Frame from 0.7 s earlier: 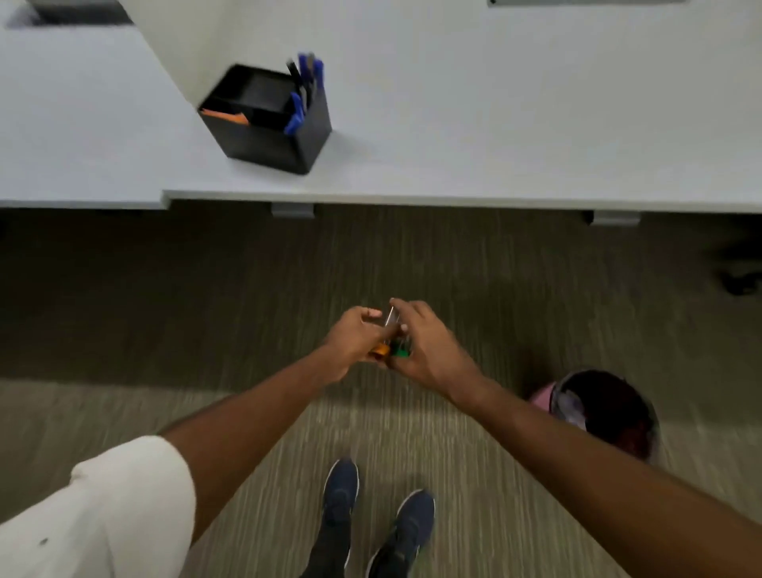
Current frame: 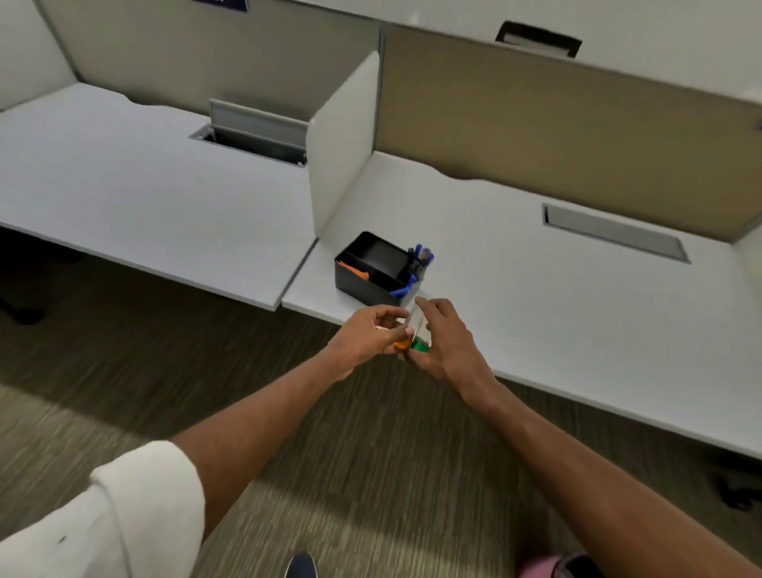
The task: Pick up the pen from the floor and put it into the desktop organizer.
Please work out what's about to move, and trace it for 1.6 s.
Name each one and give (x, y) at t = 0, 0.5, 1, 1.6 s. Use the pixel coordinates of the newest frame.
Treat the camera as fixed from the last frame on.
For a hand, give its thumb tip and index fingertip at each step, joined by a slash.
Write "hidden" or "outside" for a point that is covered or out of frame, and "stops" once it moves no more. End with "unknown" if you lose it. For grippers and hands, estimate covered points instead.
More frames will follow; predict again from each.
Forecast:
clear pen-like tube with orange cap: (407, 330) (369, 234) (361, 237) (356, 247)
clear pen-like tube with green cap: (423, 333) (381, 237) (376, 232) (367, 239)
left hand: (413, 331)/(409, 315) (371, 238)/(364, 227) (358, 241)/(356, 235) (353, 240)/(351, 234)
right hand: (400, 351)/(415, 298) (364, 252)/(380, 209) (365, 240)/(372, 216) (358, 245)/(366, 221)

